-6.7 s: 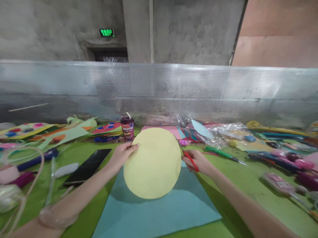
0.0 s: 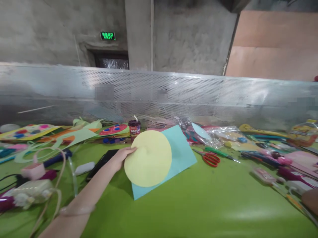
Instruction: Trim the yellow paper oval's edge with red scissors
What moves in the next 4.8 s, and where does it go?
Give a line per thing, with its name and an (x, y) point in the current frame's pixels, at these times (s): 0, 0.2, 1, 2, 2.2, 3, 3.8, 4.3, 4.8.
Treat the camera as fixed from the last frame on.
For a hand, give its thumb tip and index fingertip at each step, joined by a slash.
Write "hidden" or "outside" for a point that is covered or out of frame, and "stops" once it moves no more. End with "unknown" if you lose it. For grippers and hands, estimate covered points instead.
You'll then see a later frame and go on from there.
yellow paper oval: (149, 159) (147, 170) (159, 173) (162, 166) (162, 162) (162, 163) stops
red-handled scissors: (208, 157) (208, 157) (201, 149) (191, 152) (191, 153) (192, 155) stops
large light blue sheet: (173, 159) (175, 170) (179, 181) stops
left hand: (139, 149)/(140, 149) (141, 154)/(141, 154) (150, 150)/(152, 150) (152, 151)/(152, 153) (151, 149)/(151, 150) (150, 150)/(150, 151) stops

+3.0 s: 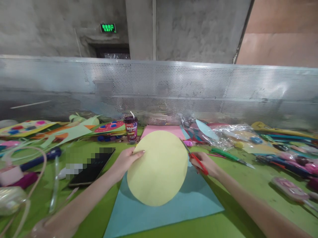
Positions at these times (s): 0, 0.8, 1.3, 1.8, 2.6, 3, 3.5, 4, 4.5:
yellow paper oval: (158, 168) (158, 169) (157, 168) (155, 169) (155, 172) (155, 173) (154, 175) (154, 177) (154, 179)

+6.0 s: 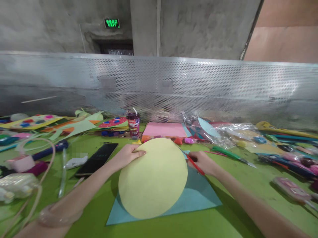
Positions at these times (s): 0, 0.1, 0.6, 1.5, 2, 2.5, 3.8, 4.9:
yellow paper oval: (154, 178) (153, 178) (152, 181) (152, 187) (151, 189) (150, 192) (149, 198) (152, 187)
red-handled scissors: (192, 162) (192, 162) (191, 163) (191, 165) (191, 165) (190, 166) (188, 167) (196, 161)
left hand: (147, 152)/(145, 157) (147, 153)/(144, 157) (147, 154)/(145, 158) (148, 157)/(143, 162) (148, 158)/(143, 162) (148, 159)/(138, 162) (148, 163)/(141, 166) (147, 156)/(146, 158)
right hand: (188, 161)/(194, 164) (188, 161)/(193, 164) (187, 162)/(194, 166) (190, 165)/(194, 168) (189, 165)/(193, 168) (188, 165)/(192, 168) (187, 165)/(191, 168) (191, 163)/(199, 171)

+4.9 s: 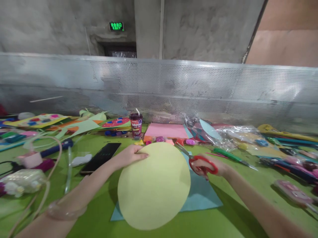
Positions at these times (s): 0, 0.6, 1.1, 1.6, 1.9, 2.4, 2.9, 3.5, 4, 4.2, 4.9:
yellow paper oval: (154, 186) (151, 151) (158, 163) (156, 178) (152, 181) (152, 189) (151, 190) (151, 191) (151, 192) stops
red-handled scissors: (197, 161) (188, 168) (202, 171) (218, 174) (193, 159) (194, 168) stops
left hand: (149, 156)/(149, 158) (145, 148)/(147, 149) (147, 152)/(149, 153) (150, 153)/(149, 154) (148, 150)/(148, 153) (151, 156)/(148, 160) (151, 156)/(150, 159) (151, 156)/(148, 160) (151, 156)/(148, 161) (151, 156)/(147, 161) (151, 157)/(143, 161)
right hand: (193, 164)/(200, 171) (186, 167)/(183, 162) unknown

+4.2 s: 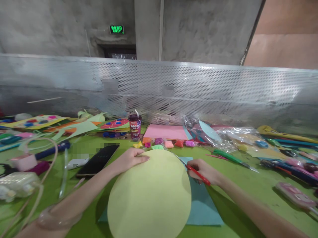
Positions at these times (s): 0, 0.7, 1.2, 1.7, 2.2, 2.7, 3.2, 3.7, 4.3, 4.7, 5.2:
yellow paper oval: (150, 196) (149, 197) (148, 198) (147, 200) (151, 193) (159, 191) (164, 156) (162, 197) (167, 170) (157, 165) (156, 163)
red-handled scissors: (194, 171) (195, 172) (195, 172) (196, 172) (199, 168) (194, 164) (198, 157) (196, 159) (202, 154) (200, 158) (198, 164)
left hand: (150, 158)/(146, 163) (150, 159)/(142, 163) (149, 158)/(142, 164) (149, 159)/(142, 164) (147, 155)/(148, 157) (150, 155)/(152, 153) (145, 148)/(146, 148) (153, 158)/(152, 162) (152, 154)/(153, 152) (144, 146)/(144, 148) (144, 145)/(144, 146)
right hand: (191, 173)/(193, 176) (192, 172)/(195, 175) (193, 173)/(197, 175) (193, 172)/(198, 175) (194, 168)/(201, 176) (185, 164)/(186, 165) (190, 156)/(189, 158) (187, 158)/(187, 157) (191, 153)/(193, 154) (195, 158)/(198, 162) (193, 164)/(195, 167)

